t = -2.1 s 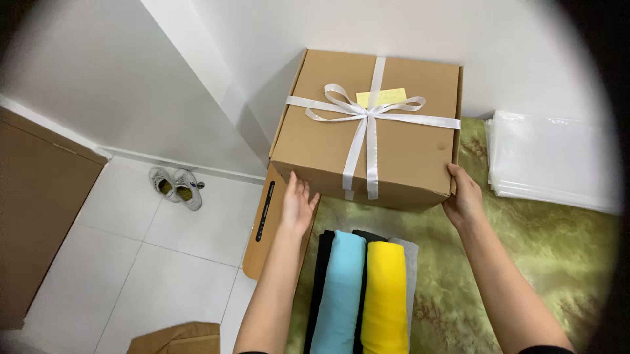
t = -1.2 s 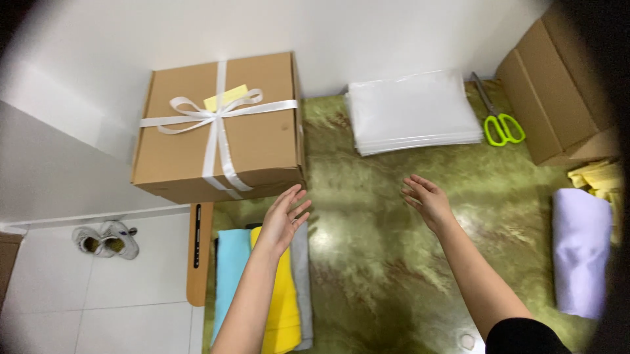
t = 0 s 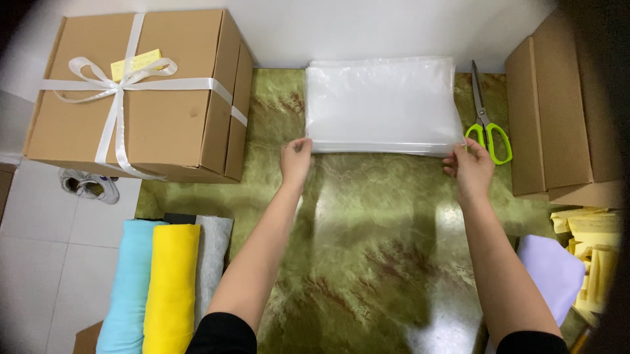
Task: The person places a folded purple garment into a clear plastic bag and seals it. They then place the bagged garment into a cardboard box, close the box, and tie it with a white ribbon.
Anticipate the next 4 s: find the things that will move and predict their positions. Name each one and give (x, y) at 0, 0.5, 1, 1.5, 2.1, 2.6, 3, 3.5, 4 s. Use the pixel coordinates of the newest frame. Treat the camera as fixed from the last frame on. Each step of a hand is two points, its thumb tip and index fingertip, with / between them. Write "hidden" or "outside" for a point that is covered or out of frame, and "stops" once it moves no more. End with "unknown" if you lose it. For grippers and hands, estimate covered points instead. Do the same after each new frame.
clear plastic zip bag: (382, 106) (389, 133) (404, 157) (378, 237) (381, 248) (379, 261) (378, 260) (380, 261) (360, 238)
left hand: (313, 140)/(309, 141) (298, 153)/(298, 147) (267, 154)/(272, 140) (304, 258)/(285, 234) (317, 280)/(314, 250) (330, 341)/(323, 298) (333, 334)/(333, 333) (336, 332)/(334, 334) (284, 316)/(277, 318)
right hand: (457, 145)/(463, 140) (497, 147)/(500, 147) (543, 137)/(552, 142) (436, 205)/(456, 189) (424, 249)/(428, 224) outside/(344, 333) (340, 351)/(337, 340) (343, 329)/(349, 325) (448, 314)/(458, 312)

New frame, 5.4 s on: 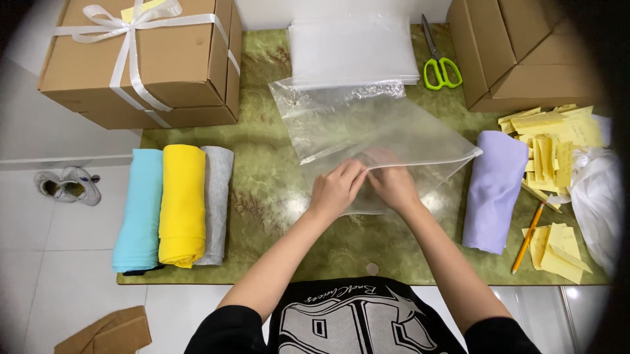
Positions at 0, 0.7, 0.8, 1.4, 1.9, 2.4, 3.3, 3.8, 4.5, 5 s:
clear plastic zip bag: (366, 136) (371, 97) (373, 109) (371, 138) (370, 141) (370, 140) (373, 139) (383, 149) (386, 154) (373, 151)
rolled purple garment: (494, 192) (494, 192) (494, 192) (494, 192) (464, 194) (477, 188) (396, 184) (383, 142) (377, 132) (357, 97)
left hand: (364, 175)/(361, 174) (381, 174)/(373, 177) (380, 176)/(369, 180) (362, 197)/(360, 189) (351, 197)/(354, 188) (355, 180)/(358, 183) (352, 193)/(382, 176) (369, 224)/(382, 218) (333, 198)/(322, 184) (320, 201)/(313, 186)
right hand: (364, 172)/(366, 153) (344, 128)/(349, 85) (348, 150)/(353, 128) (473, 205)/(478, 197) (453, 204)/(472, 208) (465, 211)/(487, 200) (402, 190)/(406, 183) (363, 158)/(410, 149) (358, 177)/(361, 152) (326, 132)/(342, 108)

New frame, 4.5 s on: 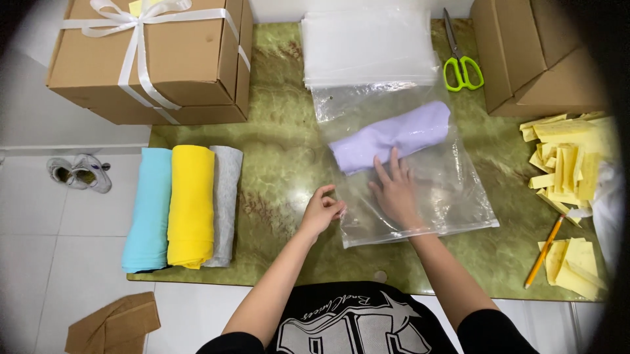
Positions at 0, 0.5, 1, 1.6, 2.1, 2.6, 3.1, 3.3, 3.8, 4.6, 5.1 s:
clear plastic zip bag: (399, 159) (385, 155) (386, 161) (380, 173) (370, 179) (358, 191) (363, 182) stops
rolled purple garment: (391, 137) (369, 97) (367, 92) (370, 104) (367, 115) (359, 134) (360, 118) stops
left hand: (342, 204)/(332, 188) (329, 208)/(323, 191) (327, 208)/(323, 200) (331, 195)/(329, 195) (304, 196)/(302, 200) (321, 191)/(306, 164) (348, 180)/(338, 148) (342, 172)/(332, 146) (323, 170)/(314, 149) (323, 200)/(314, 177) (323, 200)/(314, 178)
right hand: (369, 184)/(373, 158) (338, 136)/(355, 111) (354, 149)/(362, 113) (397, 235)/(394, 205) (414, 223)/(400, 205) (378, 169)/(397, 140) (362, 173)/(367, 151) (366, 168)/(371, 146) (384, 170)/(399, 151) (373, 211)/(388, 190) (398, 243)/(405, 212)

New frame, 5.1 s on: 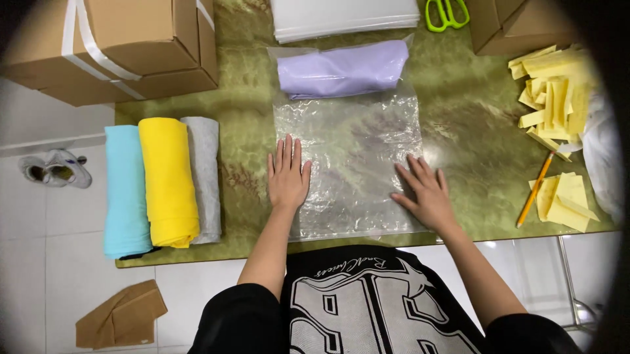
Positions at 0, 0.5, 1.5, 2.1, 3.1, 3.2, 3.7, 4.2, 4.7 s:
clear plastic zip bag: (349, 138) (349, 136) (343, 122) (343, 125) (338, 127) (341, 128) (344, 122) (344, 118) (346, 128)
left hand: (310, 163)/(298, 141) (314, 161)/(304, 137) (404, 145)/(398, 145) (396, 149)/(392, 154) (398, 132)/(400, 142) (401, 133)/(402, 141) (356, 169)/(354, 178) (279, 182)/(271, 196) (291, 184)/(292, 199)
right hand: (391, 198)/(395, 165) (416, 196)/(409, 189) (404, 147)/(402, 147) (402, 146)/(400, 151) (406, 127)/(402, 146) (408, 127)/(404, 147) (434, 109)/(428, 125) (445, 105)/(449, 125) (428, 174)/(420, 176)

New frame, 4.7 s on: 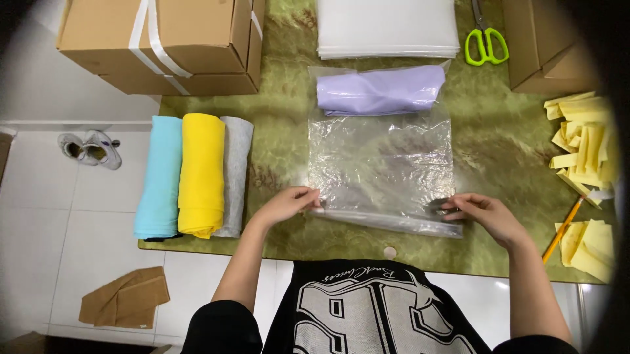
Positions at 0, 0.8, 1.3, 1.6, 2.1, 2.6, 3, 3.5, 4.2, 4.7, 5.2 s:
clear plastic zip bag: (380, 146) (382, 153) (387, 126) (388, 60) (389, 146) (388, 160) (404, 155) (411, 158) (400, 181) stops
rolled purple garment: (380, 90) (380, 90) (379, 84) (377, 68) (379, 125) (377, 138) (404, 145) (408, 149) (408, 156) stops
left hand: (319, 192)/(318, 207) (312, 149)/(308, 151) (315, 108)/(321, 111) (312, 32)/(317, 43) (316, 169)/(317, 176) (316, 129)/(309, 138) (348, 128)/(339, 124) (345, 116)/(343, 124) (355, 62)/(363, 57) outside outside
right hand: (456, 201)/(447, 202) (444, 152)/(445, 161) (474, 103)/(474, 112) (502, 54)/(498, 59) (462, 189)/(461, 187) (450, 135)/(454, 134) (442, 139)/(452, 154) (450, 146)/(456, 149) (530, 104)/(567, 89) unknown

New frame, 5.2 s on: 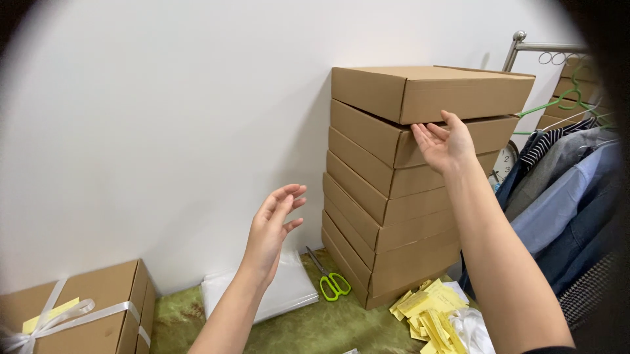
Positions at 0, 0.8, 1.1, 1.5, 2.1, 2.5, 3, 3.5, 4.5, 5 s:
plain cardboard mailer box: (428, 90) (430, 81) (390, 96) (258, 198) (269, 297) (295, 325) (299, 324) (290, 322) (295, 326) (295, 326)
left hand: (290, 197)/(300, 188) (283, 194)/(292, 189) (295, 204)/(294, 190) (222, 290)/(217, 263) outside outside outside outside outside outside
right hand: (444, 111)/(431, 127) (426, 74)/(425, 93) (392, 114)/(383, 126) (287, 286)/(319, 242) (317, 348)/(315, 347) outside outside (305, 213)/(300, 220) outside outside

